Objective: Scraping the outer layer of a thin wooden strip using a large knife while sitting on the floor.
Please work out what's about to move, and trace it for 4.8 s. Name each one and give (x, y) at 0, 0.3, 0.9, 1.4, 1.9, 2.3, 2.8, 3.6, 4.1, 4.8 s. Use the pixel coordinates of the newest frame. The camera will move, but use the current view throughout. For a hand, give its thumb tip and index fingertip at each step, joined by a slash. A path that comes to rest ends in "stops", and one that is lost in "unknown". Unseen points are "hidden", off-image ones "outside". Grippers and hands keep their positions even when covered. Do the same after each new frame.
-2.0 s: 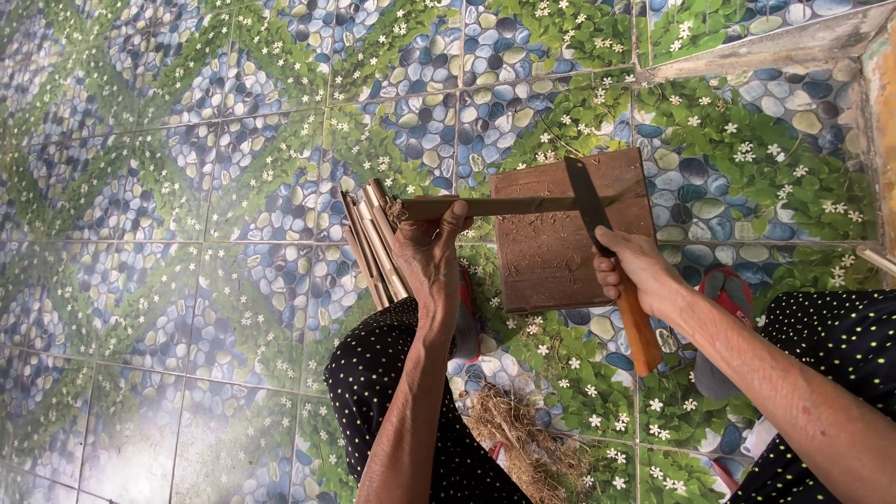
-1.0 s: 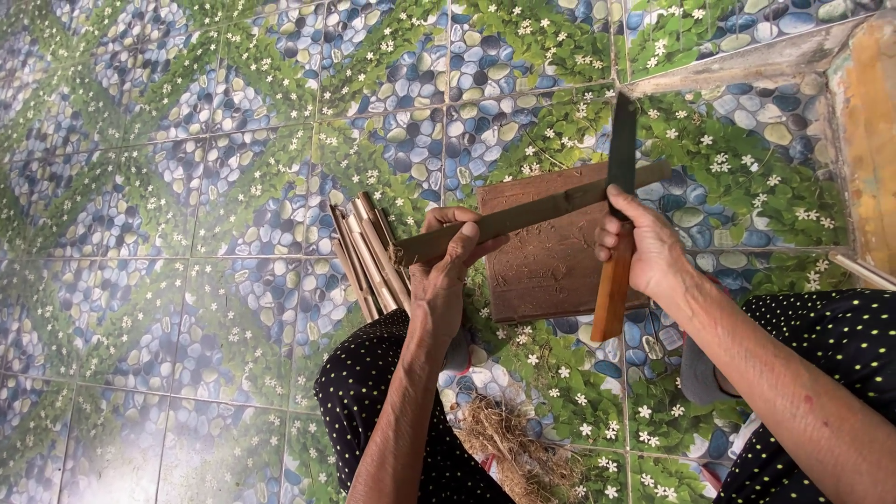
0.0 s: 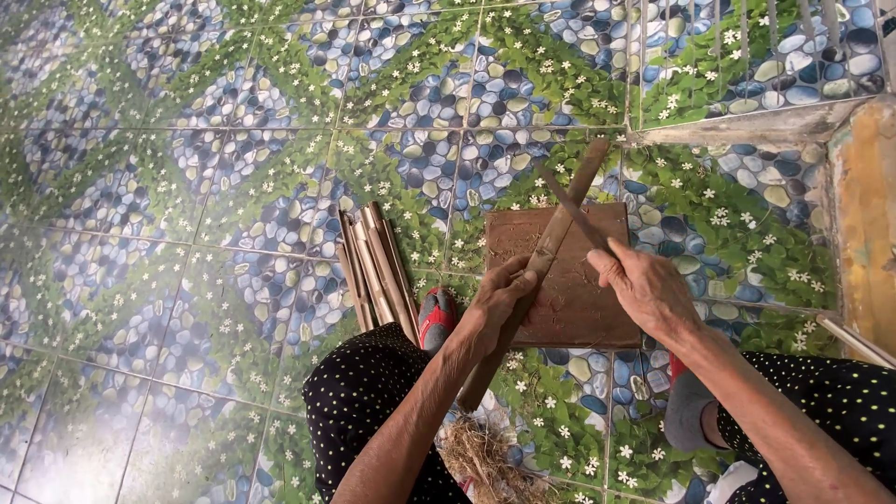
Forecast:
large knife with wooden handle: (599, 245) (582, 283) (594, 310) (644, 274) (616, 292) (635, 272) (609, 294) (632, 278) (759, 203) (617, 312)
thin bamboo strip: (536, 270) (526, 270) (543, 256) (541, 266) (548, 260) (545, 264) (549, 266) (551, 266) (553, 261) (547, 250)
left hand: (534, 274)/(544, 261) (521, 269)/(531, 261) (524, 266)/(538, 256) (524, 275)/(546, 262) (526, 270)/(522, 295) (526, 272)/(517, 301) (525, 278)/(536, 295) (522, 279)/(555, 282) (512, 280)/(518, 300) (536, 268)/(535, 257)
right hand: (595, 250)/(599, 276) (563, 292)/(568, 275) (577, 292)/(567, 270) (631, 262)/(618, 221) (607, 286)/(582, 264) (619, 267)/(605, 256) (606, 280)/(595, 283) (626, 277)/(625, 280) (741, 199)/(738, 191) (593, 287)/(579, 281)

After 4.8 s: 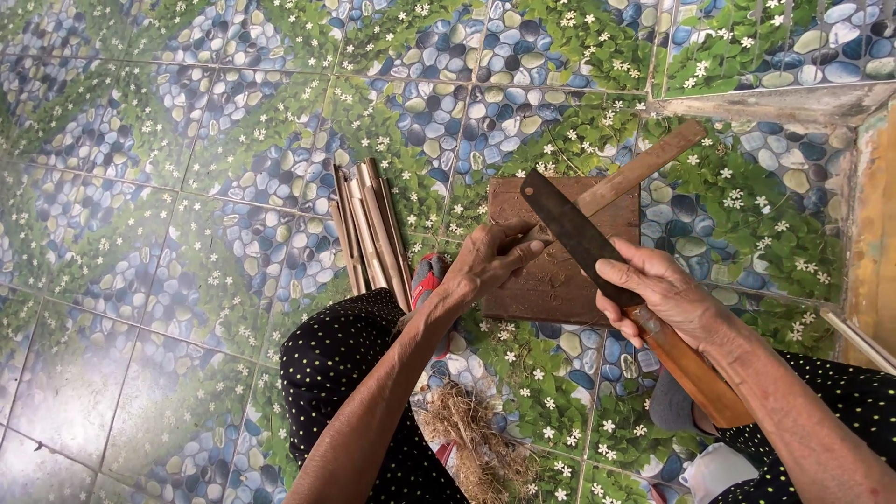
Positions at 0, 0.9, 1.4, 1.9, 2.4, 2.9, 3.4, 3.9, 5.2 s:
large knife with wooden handle: (626, 295) (626, 291) (687, 255) (650, 280) (606, 302) (645, 273) (712, 226) (708, 218) (646, 264)
thin bamboo strip: (557, 224) (565, 235) (556, 239) (558, 239) (552, 232) (551, 234) (551, 234) (540, 208) (558, 217)
left hand: (544, 243)/(542, 230) (543, 252)/(549, 267) (535, 253)/(546, 268) (533, 254)/(548, 272) (543, 261)/(538, 236) (547, 271)/(540, 259) (538, 269)/(534, 260) (529, 225)/(523, 218) (542, 240)/(543, 232)
right hand: (604, 267)/(588, 260) (608, 269)/(588, 263) (656, 236)/(637, 236) (644, 252)/(624, 257) (596, 268)/(575, 286) (625, 251)/(611, 263) (701, 192)/(685, 208) (708, 187)/(681, 166) (627, 231)/(619, 198)

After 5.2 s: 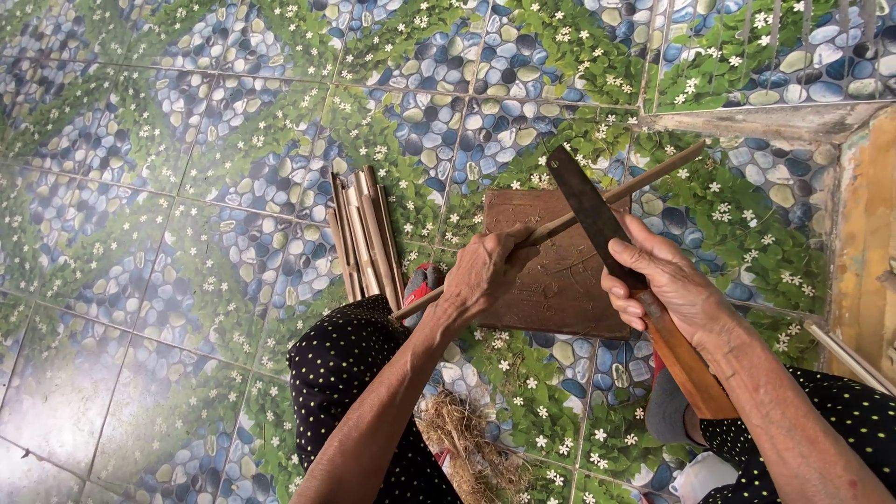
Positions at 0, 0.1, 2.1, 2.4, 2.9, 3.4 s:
large knife with wooden handle: (633, 277) (649, 272) (582, 276) (593, 303) (591, 304) (604, 291)
thin bamboo strip: (549, 231) (557, 228) (533, 223) (540, 223) (532, 233) (536, 236)
left hand: (533, 253)/(534, 245) (532, 254)/(532, 249) (524, 243)/(530, 234) (536, 235)/(540, 225) (520, 244)/(528, 243) (520, 248)/(533, 234)
right hand: (614, 246)/(607, 213) (624, 242)/(620, 211) (574, 247)/(562, 229) (573, 261)/(573, 236) (566, 265)/(544, 269) (579, 264)/(567, 271)

